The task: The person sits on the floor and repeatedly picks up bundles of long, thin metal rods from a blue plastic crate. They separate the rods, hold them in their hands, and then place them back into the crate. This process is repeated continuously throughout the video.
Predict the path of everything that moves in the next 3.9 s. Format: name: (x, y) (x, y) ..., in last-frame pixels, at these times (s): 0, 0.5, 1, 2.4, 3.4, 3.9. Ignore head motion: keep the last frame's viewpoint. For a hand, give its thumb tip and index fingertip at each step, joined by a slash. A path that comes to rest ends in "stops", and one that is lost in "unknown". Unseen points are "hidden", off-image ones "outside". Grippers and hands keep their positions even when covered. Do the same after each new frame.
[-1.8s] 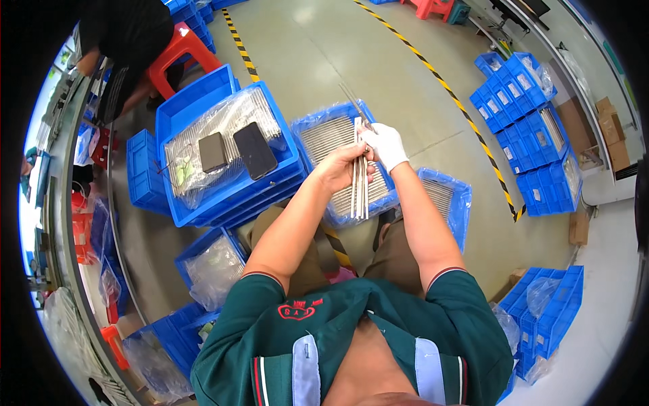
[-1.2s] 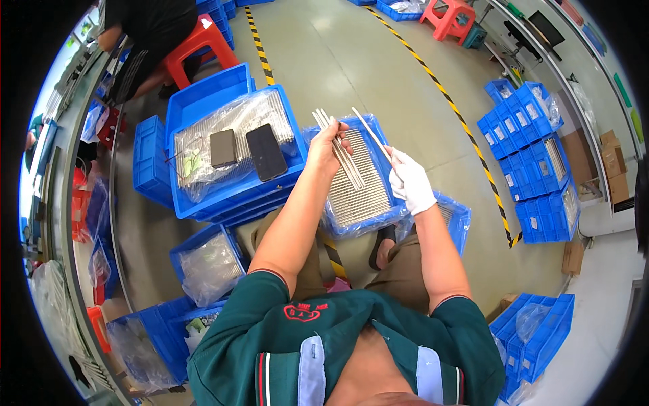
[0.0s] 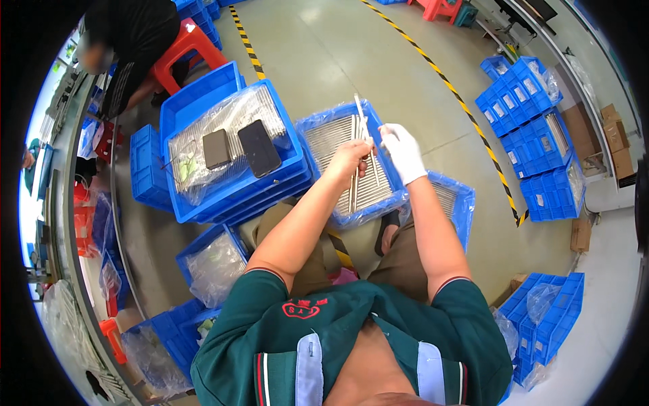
bundle of metal rods: (355, 165) (374, 181) (362, 164) (371, 162) (347, 157) hidden
single metal rod: (367, 137) (417, 140) hidden hidden hidden hidden
left hand: (372, 144)/(376, 151) (387, 160)/(389, 170) (367, 139)/(374, 148) (399, 217)/(397, 215) (388, 213)/(382, 208) (385, 212)/(378, 211)
right hand: (382, 131)/(378, 132) (421, 117)/(417, 128) (376, 138)/(374, 143) (384, 166)/(387, 160) (346, 160)/(348, 155) (339, 156)/(338, 157)

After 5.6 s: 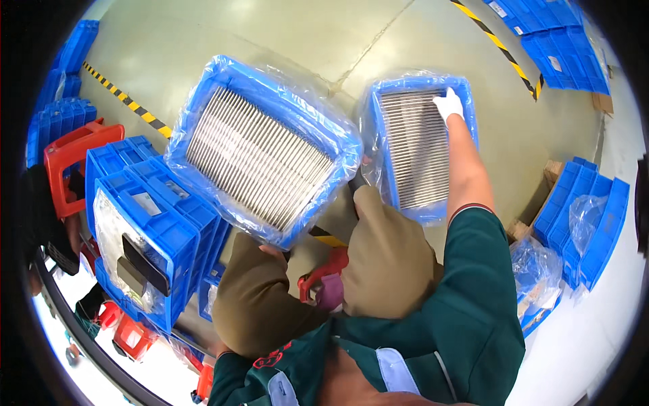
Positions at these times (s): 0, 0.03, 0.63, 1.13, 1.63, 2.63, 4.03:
bundle of metal rods: hidden hidden (412, 106) (404, 114) (411, 134) (158, 273) (158, 152)
single metal rod: hidden hidden hidden hidden hidden (150, 285) (172, 245)
left hand: (260, 283)/(268, 285) (260, 283)/(269, 286) (263, 285)/(272, 288) (263, 284)/(272, 287) (255, 284)/(264, 288) (98, 280)/(108, 271) (149, 235)/(168, 236)
right hand: (433, 98)/(446, 90) (433, 95)/(448, 88) (433, 105)/(440, 104) (420, 125)/(419, 117) (408, 147)/(415, 144) (185, 292)/(205, 284) (161, 183)/(177, 180)

